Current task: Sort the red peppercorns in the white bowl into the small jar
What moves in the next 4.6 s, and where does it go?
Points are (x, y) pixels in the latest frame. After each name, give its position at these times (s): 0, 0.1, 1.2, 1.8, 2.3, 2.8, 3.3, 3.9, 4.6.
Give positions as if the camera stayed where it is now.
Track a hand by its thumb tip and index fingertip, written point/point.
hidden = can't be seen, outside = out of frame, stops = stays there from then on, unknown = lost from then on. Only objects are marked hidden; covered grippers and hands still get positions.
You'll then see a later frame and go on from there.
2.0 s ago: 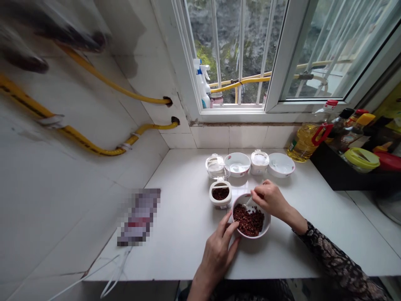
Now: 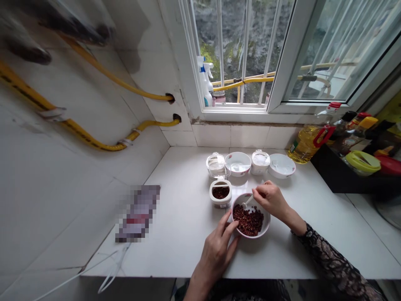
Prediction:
small white plastic spoon: (249, 201) (250, 200) (245, 183) (246, 193) (249, 202) (249, 203) (234, 185) (250, 198) (250, 200)
right hand: (252, 189)/(261, 202) (254, 187)/(263, 200) (254, 169)/(261, 183) (252, 181)/(261, 194) (252, 189)/(263, 200) (253, 186)/(263, 197) (246, 173)/(252, 186) (255, 185)/(262, 197) (255, 185)/(266, 198)

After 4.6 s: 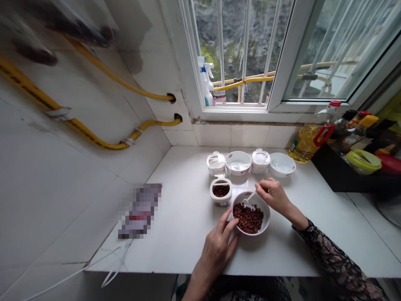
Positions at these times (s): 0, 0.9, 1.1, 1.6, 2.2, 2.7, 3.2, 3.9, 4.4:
small white plastic spoon: (250, 198) (236, 182) (229, 191) (251, 197) (250, 199) (250, 198) (247, 201) stops
right hand: (256, 184)/(266, 196) (245, 172)/(251, 185) (233, 184)/(239, 191) (253, 185)/(262, 196) (256, 183)/(268, 193) (254, 184)/(266, 194) stops

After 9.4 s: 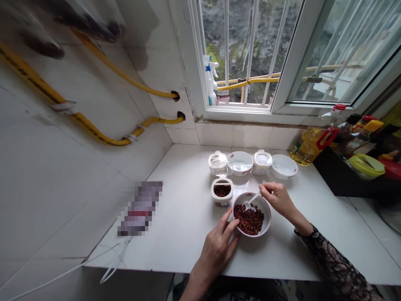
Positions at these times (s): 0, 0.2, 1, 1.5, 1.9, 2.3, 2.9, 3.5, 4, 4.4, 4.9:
small white plastic spoon: (252, 200) (251, 200) (249, 202) (232, 188) (247, 197) (249, 200) (250, 200) (245, 197) (229, 191) (251, 198) (253, 201)
right hand: (259, 186)/(269, 199) (258, 187)/(269, 198) (256, 186)/(262, 199) (240, 180)/(246, 191) (255, 184)/(263, 197) (252, 189)/(261, 202) (258, 186)/(267, 198) (253, 180)/(259, 194) (238, 187)/(241, 194) (257, 189)/(265, 200) (259, 190)/(268, 202)

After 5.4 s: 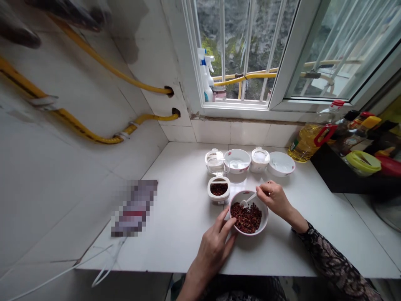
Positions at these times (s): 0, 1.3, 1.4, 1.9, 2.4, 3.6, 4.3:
small white plastic spoon: (249, 200) (234, 186) (241, 189) (247, 201) (248, 200) (230, 187) (246, 200)
right hand: (256, 187)/(267, 200) (244, 183)/(248, 192) (251, 180)/(257, 193) (252, 188)/(263, 201) (254, 187)/(267, 197) (238, 184)/(242, 192) (250, 187)/(262, 199)

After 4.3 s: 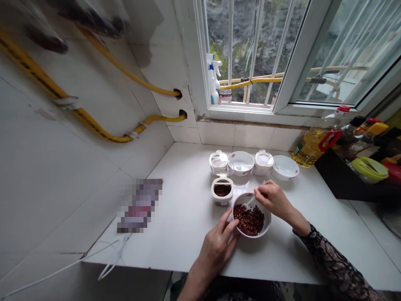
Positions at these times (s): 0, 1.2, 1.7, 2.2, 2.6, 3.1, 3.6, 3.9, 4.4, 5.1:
small white plastic spoon: (249, 202) (249, 200) (231, 191) (254, 197) (249, 201) (250, 202) (249, 201) (245, 190) (238, 186) (253, 203)
right hand: (254, 190)/(265, 202) (256, 184)/(266, 197) (238, 187)/(243, 194) (260, 187)/(268, 200) (256, 188)/(266, 201) (258, 187)/(268, 200) (257, 187)/(266, 200) (255, 178)/(261, 192) (249, 181)/(254, 193) (258, 189)/(270, 200)

